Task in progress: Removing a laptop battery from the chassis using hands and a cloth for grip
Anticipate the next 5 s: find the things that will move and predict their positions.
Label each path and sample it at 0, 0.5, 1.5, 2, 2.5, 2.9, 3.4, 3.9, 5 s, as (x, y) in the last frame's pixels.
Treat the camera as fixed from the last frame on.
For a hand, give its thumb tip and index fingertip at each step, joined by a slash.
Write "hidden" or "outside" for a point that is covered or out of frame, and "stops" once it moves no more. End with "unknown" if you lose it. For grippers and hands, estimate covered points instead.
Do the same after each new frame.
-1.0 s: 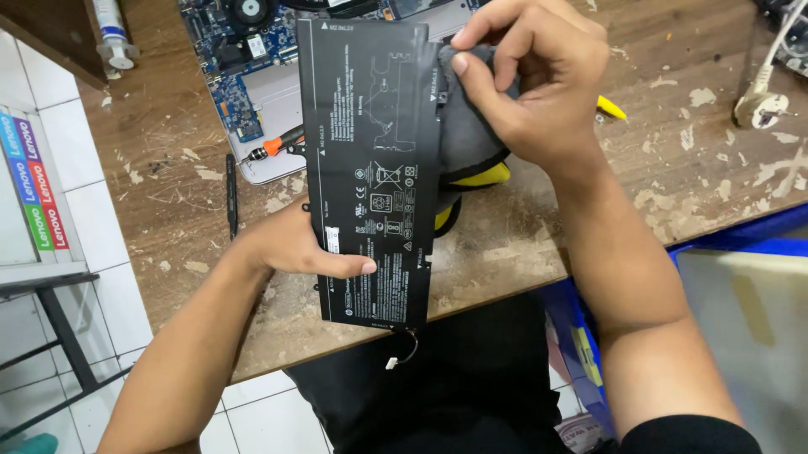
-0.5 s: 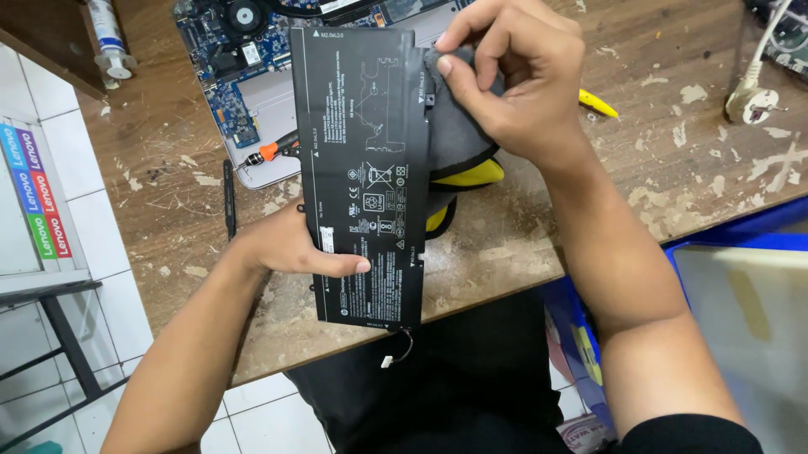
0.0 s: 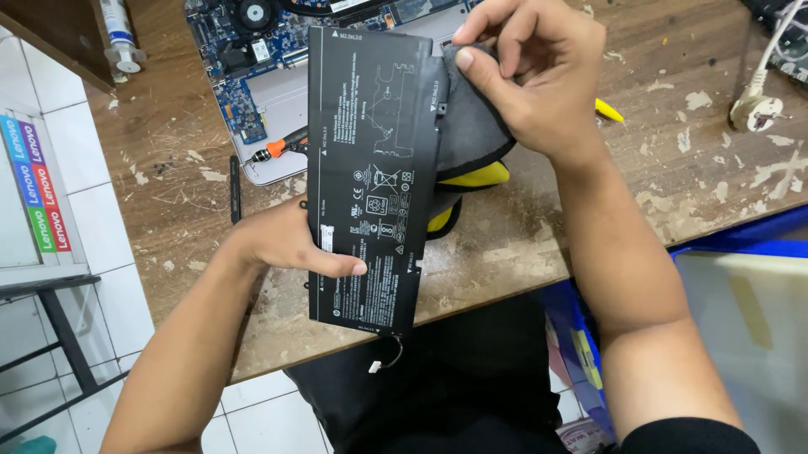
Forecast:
black flat laptop battery: (371, 180) (382, 194) (369, 181) (348, 211) (349, 214) (356, 235) (355, 241) (355, 243) (352, 261)
left hand: (358, 273)/(372, 240) (353, 284)/(374, 247) (351, 170)/(307, 184) (353, 177)/(331, 87) (359, 176)/(336, 90) (377, 210)/(371, 118) (382, 216)/(381, 129) (379, 218)/(380, 129) (383, 235)/(397, 148)
right hand: (460, 49)/(509, 73) (448, 78)/(489, 77) (450, 85)/(510, 74) (432, 131)/(473, 110) (455, 89)/(501, 77) (424, 136)/(463, 135) (445, 154)/(481, 144) (451, 164)/(489, 145) (418, 137)/(476, 121)

